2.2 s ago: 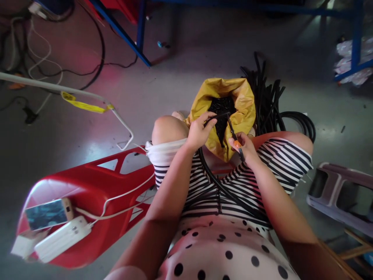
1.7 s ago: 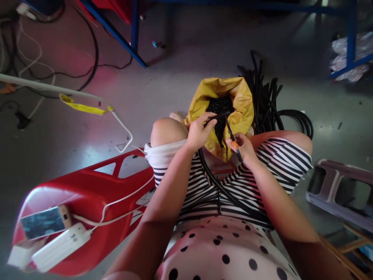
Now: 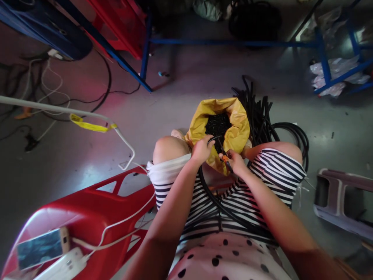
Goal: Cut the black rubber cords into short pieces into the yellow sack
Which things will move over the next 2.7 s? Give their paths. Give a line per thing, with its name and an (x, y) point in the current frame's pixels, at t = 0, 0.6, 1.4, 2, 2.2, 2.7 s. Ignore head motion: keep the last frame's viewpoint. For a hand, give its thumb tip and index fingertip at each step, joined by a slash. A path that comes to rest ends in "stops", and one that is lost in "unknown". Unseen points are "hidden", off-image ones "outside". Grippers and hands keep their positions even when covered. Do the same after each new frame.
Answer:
orange and black scissors: (224, 156) (224, 156) (222, 158) (226, 153) (227, 155) (214, 156)
long black rubber cords: (213, 199) (217, 199) (218, 197) (217, 194) (218, 196) (222, 201)
left hand: (214, 143)/(215, 141) (214, 144)/(214, 143) (208, 149)/(209, 150) (207, 146)/(208, 148) (208, 142)/(206, 145) (218, 143)/(216, 148)
right hand: (216, 156)/(226, 161) (214, 151)/(226, 158) (211, 156)/(223, 159) (215, 150)/(225, 157) (219, 151)/(229, 157) (209, 162)/(215, 157)

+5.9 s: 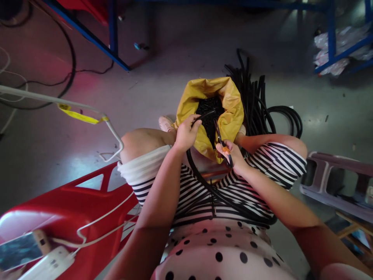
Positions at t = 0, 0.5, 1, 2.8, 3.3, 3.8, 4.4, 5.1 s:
long black rubber cords: (206, 186) (206, 187) (208, 187) (213, 177) (212, 180) stops
left hand: (201, 121)/(202, 118) (201, 123)/(204, 119) (203, 124)/(207, 120) (200, 131)/(201, 132) (202, 129)/(204, 129) (203, 131)/(206, 131) (202, 133)/(205, 133) (200, 129)/(201, 132)
right hand: (212, 143)/(220, 149) (210, 138)/(219, 144) (209, 138)/(220, 143) (206, 136)/(219, 141) (207, 139)/(217, 145) (206, 138)/(216, 145) (204, 142)/(218, 147) (206, 139)/(216, 145)

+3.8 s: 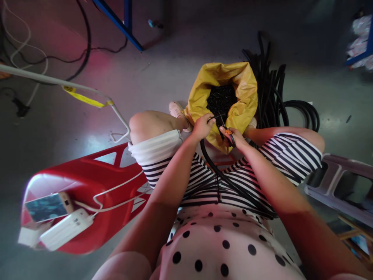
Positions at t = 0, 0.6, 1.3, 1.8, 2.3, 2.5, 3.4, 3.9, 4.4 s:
orange and black scissors: (226, 131) (225, 134) (226, 131) (225, 133) (225, 133) (225, 133) (224, 136) (219, 136) hidden
left hand: (213, 120)/(216, 121) (212, 122)/(215, 123) (210, 118)/(211, 121) (212, 119)/(211, 123) (214, 119)/(212, 124) (214, 119)/(212, 124) (214, 122)/(212, 127) (206, 107)/(205, 115) (213, 111)/(213, 112)
right hand: (216, 127)/(225, 135) (213, 131)/(227, 138) (216, 128)/(225, 136) (215, 131)/(225, 137) (214, 131)/(225, 136) (214, 131)/(225, 136) (212, 134)/(225, 139) (208, 147)/(216, 142) unknown

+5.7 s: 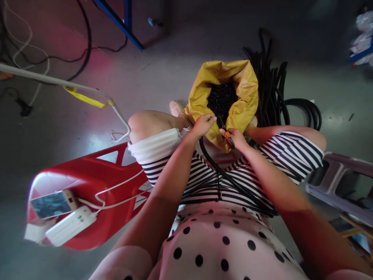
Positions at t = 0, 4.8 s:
long black rubber cords: (217, 168) (226, 175)
right hand: (215, 129)/(227, 137) (284, 128)/(278, 123)

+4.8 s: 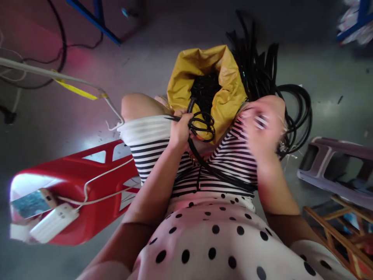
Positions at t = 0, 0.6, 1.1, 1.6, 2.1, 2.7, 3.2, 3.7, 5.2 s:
orange and black scissors: (195, 123) (193, 125) (188, 120) (223, 94) (233, 85) (213, 115) (213, 117) (210, 117) hidden
long black rubber cords: (205, 165) (205, 164) (200, 164) (201, 160) (202, 156) (198, 154) (199, 158) (199, 159) (201, 161)
right hand: (251, 111)/(246, 107) (200, 134)/(196, 127) (197, 131)/(195, 122) (199, 107)/(214, 102) (210, 84)/(225, 87) (200, 117)/(212, 123) stops

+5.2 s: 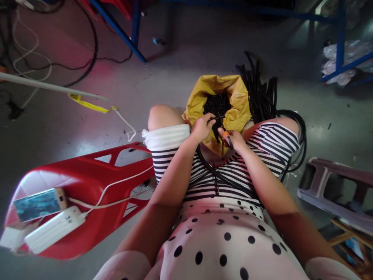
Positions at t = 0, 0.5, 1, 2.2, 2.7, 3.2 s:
left hand: (213, 121)/(216, 121) (209, 128)/(208, 128) (206, 126)/(205, 127) (209, 122)/(211, 121) (209, 125)/(212, 125) (207, 127)/(207, 129)

